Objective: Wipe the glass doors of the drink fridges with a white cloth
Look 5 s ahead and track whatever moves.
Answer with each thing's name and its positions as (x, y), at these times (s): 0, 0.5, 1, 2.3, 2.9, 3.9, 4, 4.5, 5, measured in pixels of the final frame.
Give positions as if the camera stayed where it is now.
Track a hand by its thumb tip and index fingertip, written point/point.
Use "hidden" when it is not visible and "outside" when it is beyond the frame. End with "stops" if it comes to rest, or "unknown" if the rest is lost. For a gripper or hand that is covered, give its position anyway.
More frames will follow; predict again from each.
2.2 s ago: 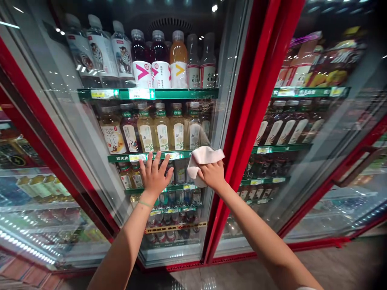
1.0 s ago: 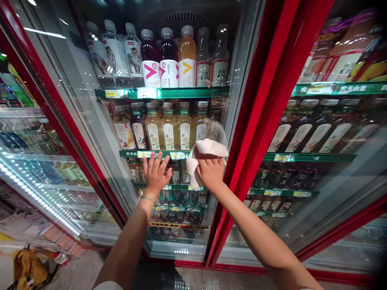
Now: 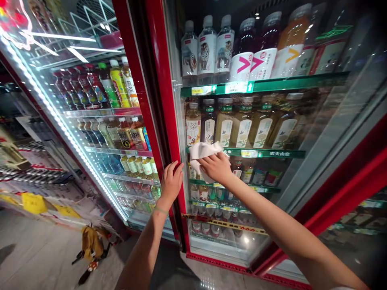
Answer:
white cloth: (204, 153) (203, 177) (225, 183) (247, 198) (217, 202) (249, 210) (253, 210) (280, 216) (277, 217)
left hand: (180, 173)/(183, 163) (175, 176)/(179, 167) (193, 188)/(195, 180) (203, 196)/(202, 188) (186, 203)/(187, 195) (210, 204)/(207, 197) (210, 204)/(208, 197) (220, 205)/(223, 203) (223, 208)/(224, 204)
right hand: (202, 161)/(199, 157) (202, 182)/(202, 183) (218, 190)/(218, 190) (237, 203)/(235, 193) (216, 205)/(215, 207) unknown

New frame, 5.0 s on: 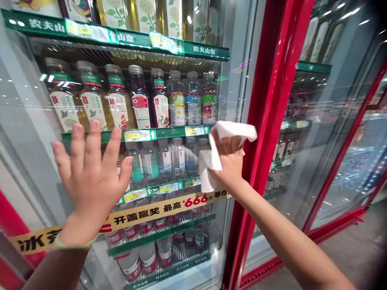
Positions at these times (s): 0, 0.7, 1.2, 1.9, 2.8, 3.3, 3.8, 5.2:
white cloth: (226, 145) (162, 147) (88, 126) (29, 151) (149, 178) (204, 140) (211, 169) (204, 158)
left hand: (134, 161)/(119, 131) (80, 179)/(69, 153) (48, 196)/(47, 184) (33, 231)/(45, 220) (40, 230)/(56, 215) (120, 186)/(126, 168) (135, 187)/(135, 169) (134, 189)/(135, 169)
right hand: (212, 153)/(212, 130) (157, 158)/(151, 139) (80, 161)/(64, 139) (22, 182)/(9, 160) (141, 197)/(132, 183) (188, 159)/(185, 140) (207, 169)/(205, 146) (191, 168)/(183, 146)

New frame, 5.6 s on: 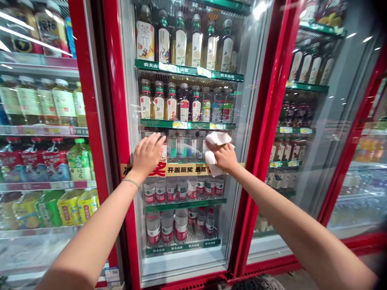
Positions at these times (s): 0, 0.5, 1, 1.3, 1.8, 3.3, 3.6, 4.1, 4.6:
white cloth: (216, 147) (178, 129) (136, 148) (138, 162) (145, 175) (194, 188) (206, 186) (221, 189) (228, 187)
left hand: (163, 150)/(168, 138) (136, 161)/(136, 148) (120, 167)/(120, 153) (118, 174)/(117, 159) (118, 182)/(122, 169) (167, 181)/(175, 171) (180, 186)/(186, 175) (186, 190)/(190, 177) (186, 193)/(188, 179)
right hand: (206, 155)/(202, 142) (169, 143)/(167, 132) (139, 154)/(129, 148) (141, 168)/(132, 160) (145, 186)/(140, 178) (194, 193)/(193, 190) (204, 193)/(202, 184) (215, 193)/(213, 181) (226, 190)/(232, 177)

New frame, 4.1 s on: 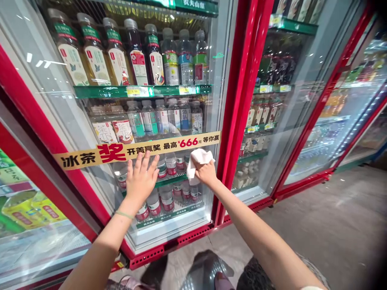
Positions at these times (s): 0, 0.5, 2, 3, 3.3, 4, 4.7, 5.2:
white cloth: (199, 162) (204, 159) (202, 164) (203, 151) (207, 155) (163, 162) (121, 175) (116, 187)
left hand: (158, 170)/(158, 156) (159, 174)/(157, 159) (159, 174)/(158, 159) (160, 174)/(158, 158) (154, 180)/(155, 165) (122, 193)/(123, 177) (98, 204)/(92, 191) (97, 209)/(91, 198)
right hand: (193, 167)/(191, 155) (203, 162)/(208, 148) (197, 166)/(198, 154) (198, 159)/(196, 148) (199, 163)/(196, 155) (158, 173)/(156, 169) (121, 186)/(117, 181) (116, 195)/(112, 192)

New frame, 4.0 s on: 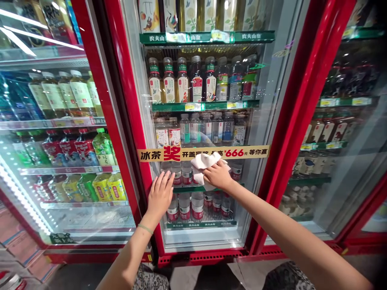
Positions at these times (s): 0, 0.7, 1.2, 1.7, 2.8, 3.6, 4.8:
white cloth: (205, 167) (171, 172) (166, 181) (167, 193) (187, 203) (208, 172) (199, 172)
left hand: (171, 187)/(175, 173) (153, 191)/(151, 180) (151, 196)/(148, 186) (146, 203)/(148, 193) (170, 206)/(170, 197) (185, 187)/(187, 181) (192, 184)/(202, 177)
right hand: (201, 176)/(198, 173) (171, 181)/(167, 176) (165, 188)/(162, 185) (166, 198)/(165, 199) (186, 208)/(183, 207) (202, 180)/(198, 177) (235, 190)/(232, 177)

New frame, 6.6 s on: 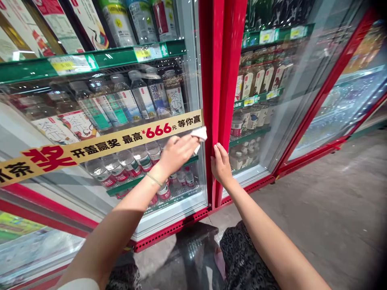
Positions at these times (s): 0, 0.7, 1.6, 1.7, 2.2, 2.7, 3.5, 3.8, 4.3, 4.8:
white cloth: (199, 136) (202, 154) (155, 178) (152, 187) (109, 195) (79, 200) (94, 210) (109, 216) (127, 201) (165, 192)
left hand: (196, 148)/(204, 145) (197, 165)/(204, 162) (150, 188)/(153, 181) (147, 196)/(153, 191) (108, 205)/(115, 194) (82, 212)/(83, 199) (95, 221)/(97, 210) (107, 226)/(110, 215) (127, 212)/(132, 201) (162, 198)/(166, 196)
right hand: (214, 158)/(214, 145) (214, 156)/(214, 143) (214, 158)/(216, 146) (213, 158)/(216, 145) (163, 185)/(149, 184) (144, 194)/(130, 189) (134, 200)/(121, 193) (144, 198)/(128, 196) (179, 189)/(169, 186) (187, 187)/(179, 182)

